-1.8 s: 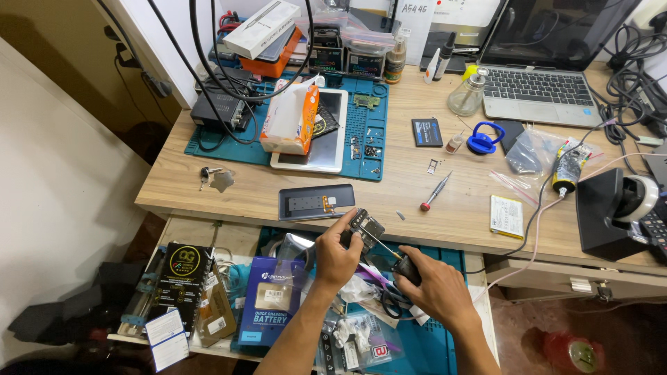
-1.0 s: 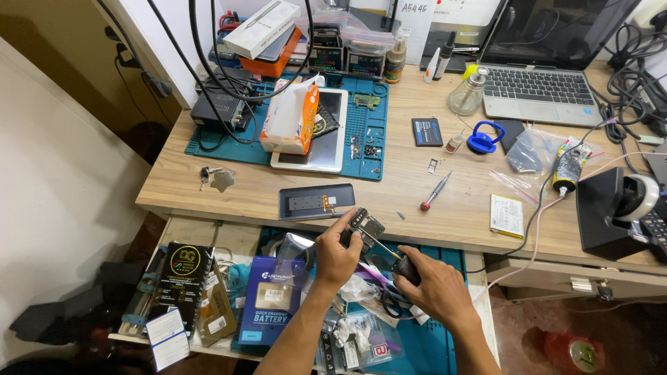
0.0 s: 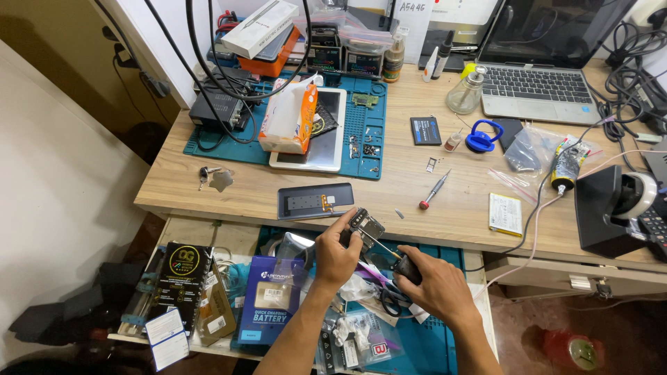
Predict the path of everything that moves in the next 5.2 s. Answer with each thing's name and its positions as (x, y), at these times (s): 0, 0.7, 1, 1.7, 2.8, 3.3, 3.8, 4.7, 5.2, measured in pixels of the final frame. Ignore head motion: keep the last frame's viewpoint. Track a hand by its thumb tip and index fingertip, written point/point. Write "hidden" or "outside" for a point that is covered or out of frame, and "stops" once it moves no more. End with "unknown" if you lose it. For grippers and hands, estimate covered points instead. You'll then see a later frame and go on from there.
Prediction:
left hand: (355, 232)/(356, 210) (357, 234)/(358, 210) (356, 234)/(358, 211) (355, 233)/(356, 210) (355, 233)/(356, 211) (356, 234)/(356, 211) (355, 233)/(355, 210) (349, 225)/(344, 201) (349, 223)/(348, 204)

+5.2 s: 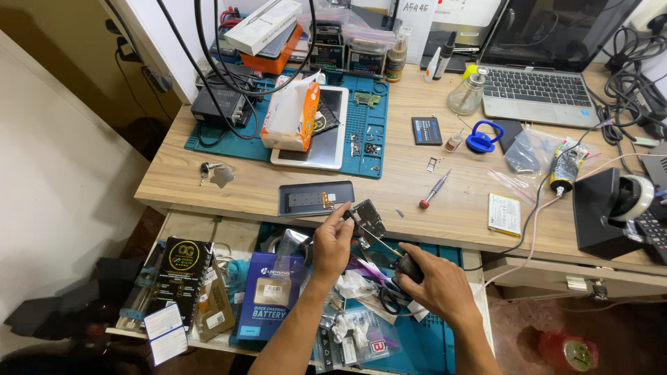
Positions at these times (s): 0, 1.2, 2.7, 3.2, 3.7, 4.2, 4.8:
black phone circuit board: (366, 221) (362, 218) (360, 213) (361, 213) (361, 213) (350, 204) (349, 206)
left hand: (350, 221)/(350, 202) (348, 219)/(345, 201) (348, 217)/(341, 215) stops

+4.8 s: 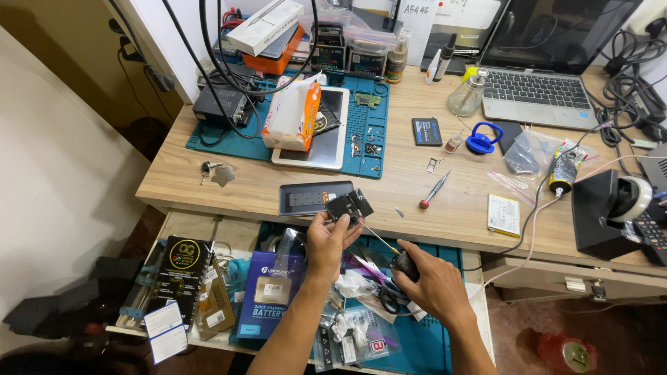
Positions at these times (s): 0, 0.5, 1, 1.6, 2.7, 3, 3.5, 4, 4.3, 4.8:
black phone circuit board: (349, 206) (349, 207) (349, 206) (347, 206) (336, 206) stops
left hand: (346, 216)/(343, 214) (347, 217)/(342, 216) (347, 216)/(342, 214) (344, 215)/(350, 210) (332, 211)/(343, 198) (334, 212)/(351, 204) stops

